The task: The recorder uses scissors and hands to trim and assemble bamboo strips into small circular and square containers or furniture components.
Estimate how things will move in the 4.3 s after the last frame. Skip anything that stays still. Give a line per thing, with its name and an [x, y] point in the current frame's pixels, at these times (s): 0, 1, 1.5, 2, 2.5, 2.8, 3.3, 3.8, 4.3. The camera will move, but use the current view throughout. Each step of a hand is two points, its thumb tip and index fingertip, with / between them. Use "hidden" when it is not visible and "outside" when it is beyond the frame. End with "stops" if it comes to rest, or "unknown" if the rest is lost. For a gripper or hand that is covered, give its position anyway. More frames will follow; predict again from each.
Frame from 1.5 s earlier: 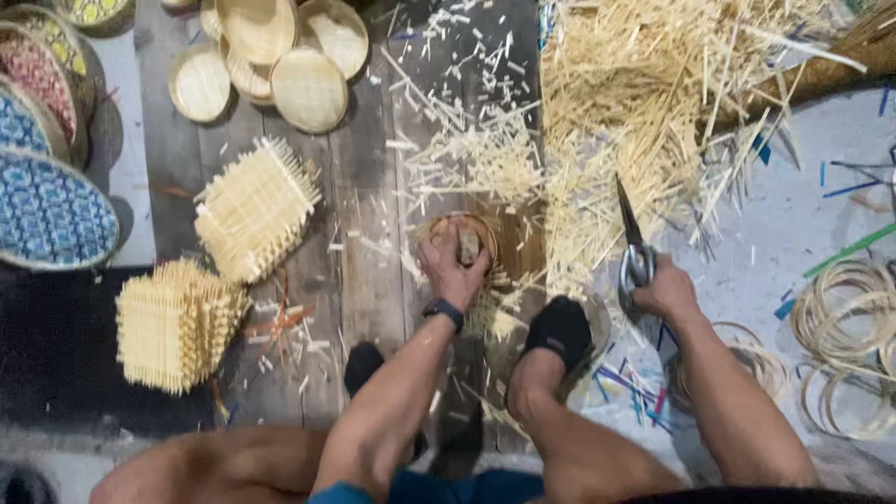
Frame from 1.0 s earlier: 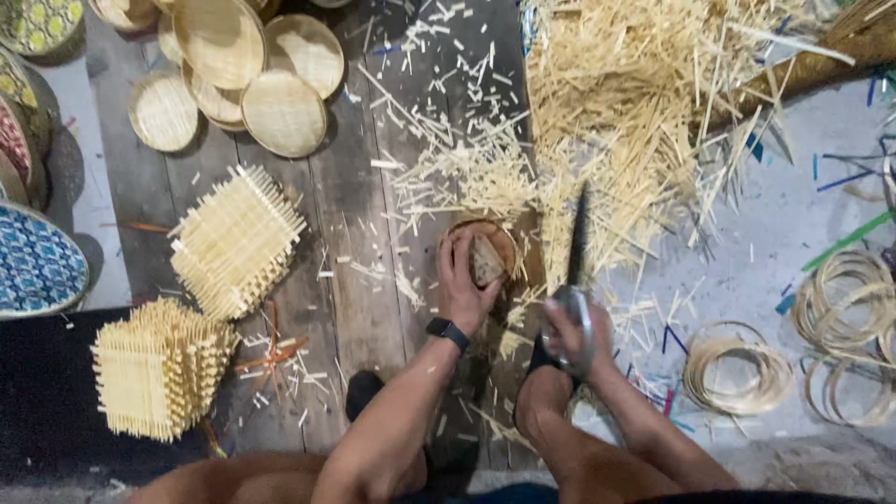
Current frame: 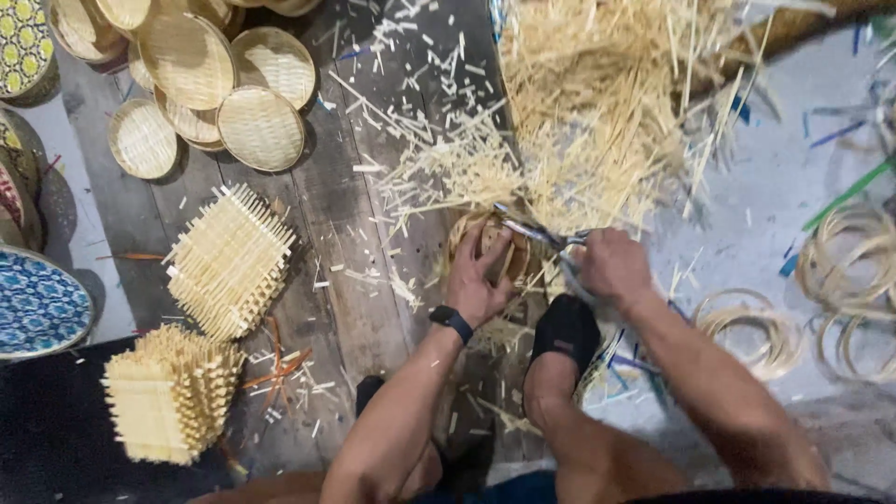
large metal scissors: [557, 242] [568, 238] [552, 240] [550, 241] [555, 245] [549, 240] [552, 241] [560, 244] [619, 223]
round wooden mold with block handle: [493, 249] [499, 256] [496, 256] [490, 255] [485, 251] [489, 252] [487, 255] [482, 257] [502, 291]
small round woven bamboo tray: [489, 248] [492, 253] [492, 252] [488, 254] [481, 251] [484, 250] [481, 254] [478, 255] [501, 273]
left hand: [505, 279]/[510, 230] [504, 283]/[508, 244] [514, 272]/[476, 223] [497, 273]/[474, 221] [492, 270]/[475, 223] [498, 271]/[487, 225] [497, 283]/[504, 239] [483, 297]/[503, 258] [494, 248]/[496, 241]
right hand: [569, 262]/[597, 245] [578, 251]/[605, 235] [556, 258]/[591, 230] [568, 257]/[587, 235] [579, 266]/[594, 252] [558, 256]/[585, 229] [569, 262]/[591, 236] [574, 267]/[589, 253] [529, 280]/[534, 261]

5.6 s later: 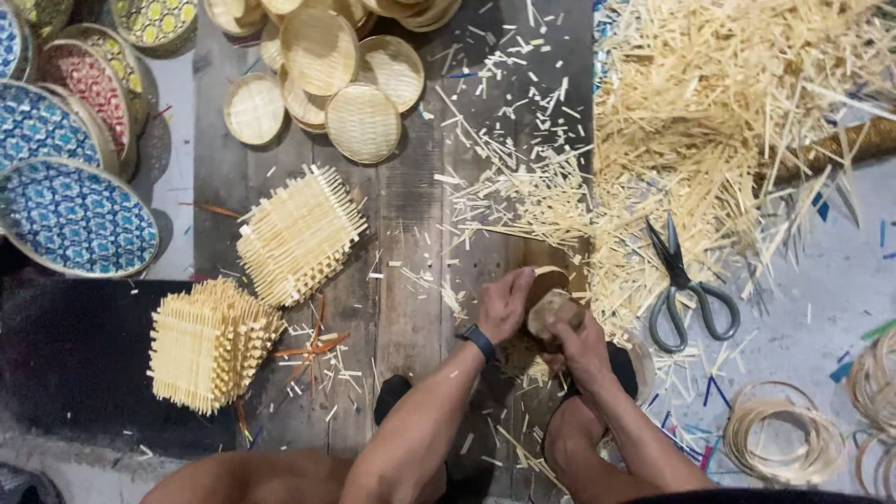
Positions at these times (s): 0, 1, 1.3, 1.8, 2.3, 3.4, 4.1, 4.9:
round wooden mold with block handle: [553, 315] [523, 306] [520, 293] [513, 287] hidden hidden hidden hidden
woven bamboo mat: [301, 232] [301, 232] [300, 223] [358, 172] [511, 284] [524, 273] stops
thin bamboo hoop: hidden hidden hidden hidden hidden [852, 382] [602, 348] [560, 320]
left hand: [527, 273]/[527, 267] [495, 283]/[484, 263] [320, 254]/[298, 226] [377, 237]/[375, 227] [481, 288]/[451, 267] [431, 240]/[408, 226] [580, 280]/[597, 280] [533, 269]/[556, 290]
right hand: [550, 319]/[555, 314] [552, 313]/[553, 307] [552, 306]/[547, 303] [581, 279]/[567, 278] [540, 294]/[553, 286] [806, 396]/[815, 382] [604, 351]/[638, 321] [598, 280]/[599, 270]

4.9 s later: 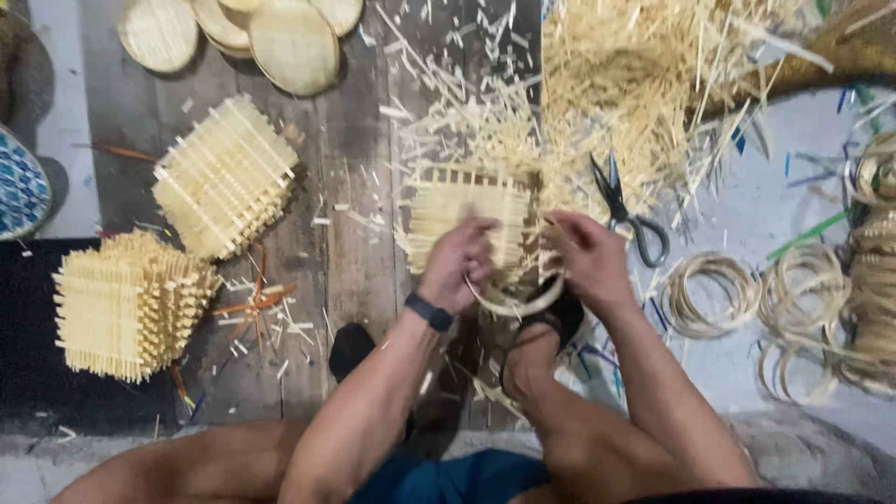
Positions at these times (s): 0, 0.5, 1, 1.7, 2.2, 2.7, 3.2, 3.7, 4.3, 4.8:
large metal scissors: [620, 214] [620, 214] [620, 214] [620, 214] [620, 214] [620, 214] [620, 214] [620, 214] [620, 214] [601, 233]
woven bamboo mat: [469, 220] [469, 220] [469, 220] [469, 220] [469, 220] [481, 235] [480, 223] [474, 238] [483, 245] [480, 251]
thin bamboo hoop: [514, 269] [506, 279] [492, 228] [473, 230] [472, 231] [478, 245] [476, 229] [471, 244] [478, 251] hidden
left hand: [487, 220]/[509, 241] [486, 218]/[485, 228] [452, 214]/[449, 204] [433, 217]/[428, 209] [433, 222]/[428, 215] [474, 197]/[477, 190] [474, 194]/[471, 197] [475, 189]/[472, 189] [449, 205]/[440, 205] [451, 288]/[467, 269]
right hand: [550, 228]/[548, 219] [548, 227]/[564, 265] [544, 218]/[551, 212] [510, 225]/[517, 220] [511, 229]/[517, 224] [465, 271]/[463, 289] [508, 215]/[513, 223] [503, 229]/[511, 240] [508, 184]/[510, 184] [624, 264]/[630, 255]

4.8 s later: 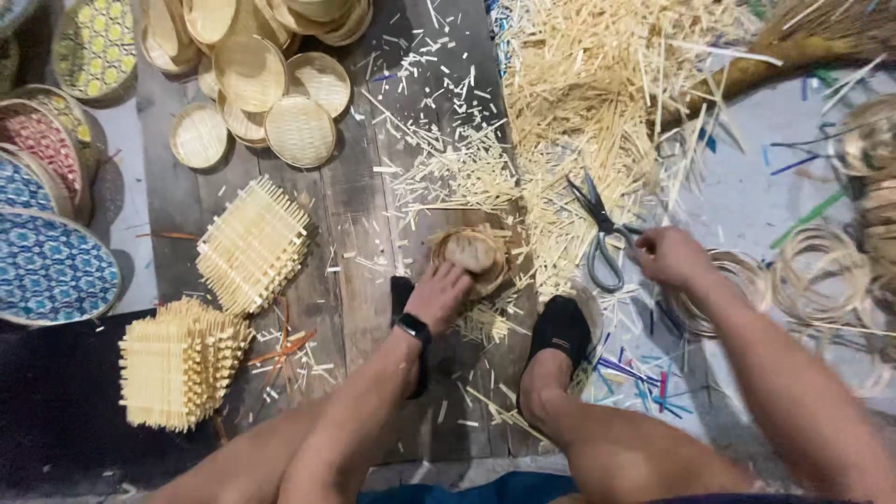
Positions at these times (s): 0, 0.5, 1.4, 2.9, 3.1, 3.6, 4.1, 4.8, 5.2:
large metal scissors: [606, 227] [611, 224] [554, 230] [564, 225] [555, 224] [566, 227] [571, 223] [565, 227] [562, 225]
round wooden mold with block handle: [470, 255] [475, 223] [497, 235] stops
woven bamboo mat: [470, 260] [480, 212] [498, 224] stops
left hand: [455, 298]/[466, 279] [497, 246]/[492, 216] [503, 257]/[498, 211] [516, 260]/[508, 205] [500, 264]/[510, 215] [499, 261]/[495, 211] [512, 251]/[501, 216] [497, 268]/[514, 234] [494, 265]/[515, 230]
right hand: [631, 255]/[639, 246] [618, 265]/[626, 256] [563, 252]/[592, 230] [573, 246]/[604, 227] [573, 243]/[586, 229] [584, 244]/[600, 237] [588, 241]/[605, 237] [584, 246]/[597, 236] [582, 240]/[594, 234]

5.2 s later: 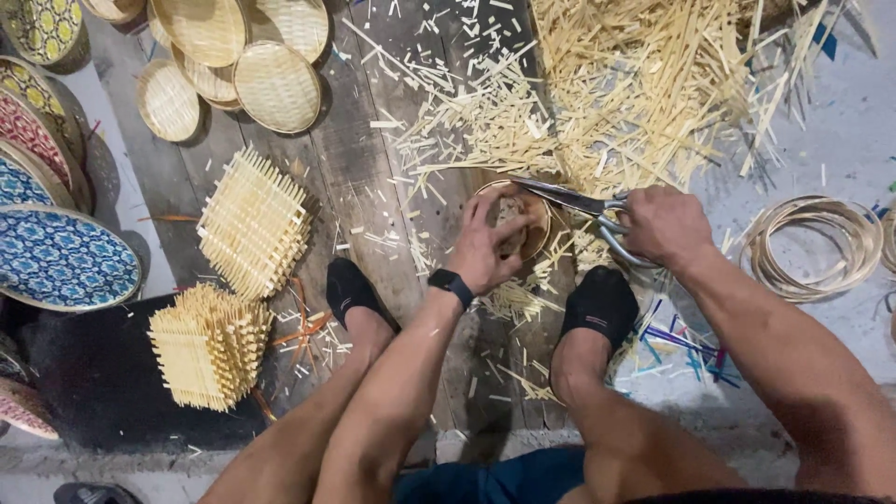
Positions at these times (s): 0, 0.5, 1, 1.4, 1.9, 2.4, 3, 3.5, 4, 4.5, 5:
large metal scissors: [595, 209] [697, 158] stops
round wooden mold with block handle: [510, 221] [516, 246] [520, 234] [520, 242] [536, 265] [534, 267] [524, 268] [556, 260] [515, 248] [496, 245] [493, 255]
woven bamboo mat: [508, 220] [517, 238] [522, 240] [520, 243] [531, 250] [520, 253] [500, 233] outside hidden hidden hidden
woven bamboo mat: [253, 221] [253, 221] [253, 221] [253, 221] [253, 221] [253, 221] [253, 221] [253, 221] [253, 221] [260, 221] [424, 193]
left hand: [513, 259]/[536, 218] [501, 208]/[501, 201] [478, 213]/[489, 211] [492, 251]/[497, 250] [514, 228]/[521, 215] [523, 221]/[524, 217] [484, 202]/[493, 206] [206, 111]/[281, 87] [487, 234]/[484, 219] [292, 240]/[279, 230] [426, 256]/[432, 242]
right hand: [621, 220]/[637, 210] [600, 225]/[626, 188] [556, 246]/[553, 255] [552, 252]/[555, 264] [531, 264]/[544, 252] [529, 260]/[540, 262] [536, 259]/[548, 257] [587, 250]/[583, 256] [547, 243]/[548, 239] [546, 248]/[540, 260] [578, 212]/[539, 221]

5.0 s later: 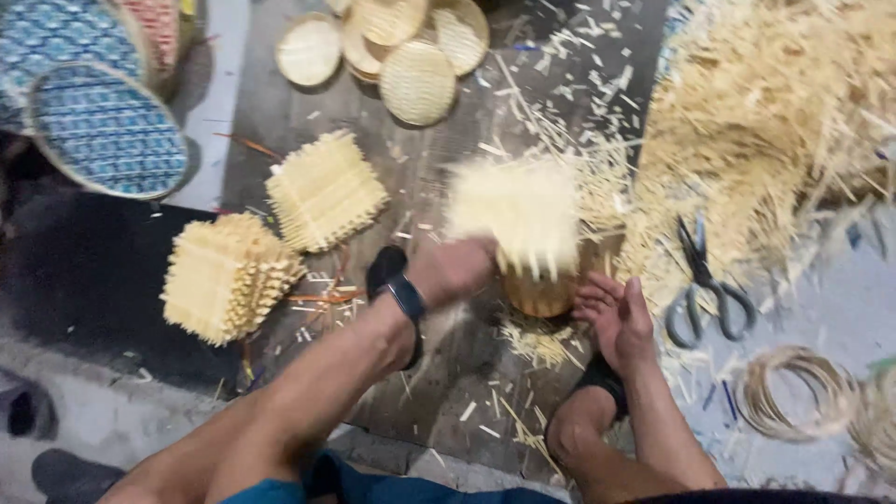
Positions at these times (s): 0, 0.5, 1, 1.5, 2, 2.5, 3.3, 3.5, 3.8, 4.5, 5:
woven bamboo mat: [512, 214] [542, 273] [577, 285] stops
thin bamboo hoop: hidden hidden hidden [851, 415] [871, 426] [816, 425] [711, 447] [673, 423] [666, 409] [606, 312] [562, 280]
left hand: [477, 270]/[485, 260] [500, 273]/[492, 264] [494, 253]/[473, 234] [501, 227]/[479, 200] [656, 308]/[659, 281] [767, 436]/[775, 434] [762, 352]/[725, 403] [675, 304]/[656, 354] [663, 311]/[652, 352] [590, 237]/[580, 248] [525, 260]/[523, 249]
right hand: [633, 282]/[592, 277] [568, 289]/[581, 292] [794, 364]/[818, 367] [812, 420]/[817, 422] [822, 436]/[833, 445] [835, 449]/[883, 440] [743, 408]/[754, 402] [681, 363]/[679, 358] [663, 351]/[681, 340] [683, 278]/[648, 299] [603, 279]/[609, 270]

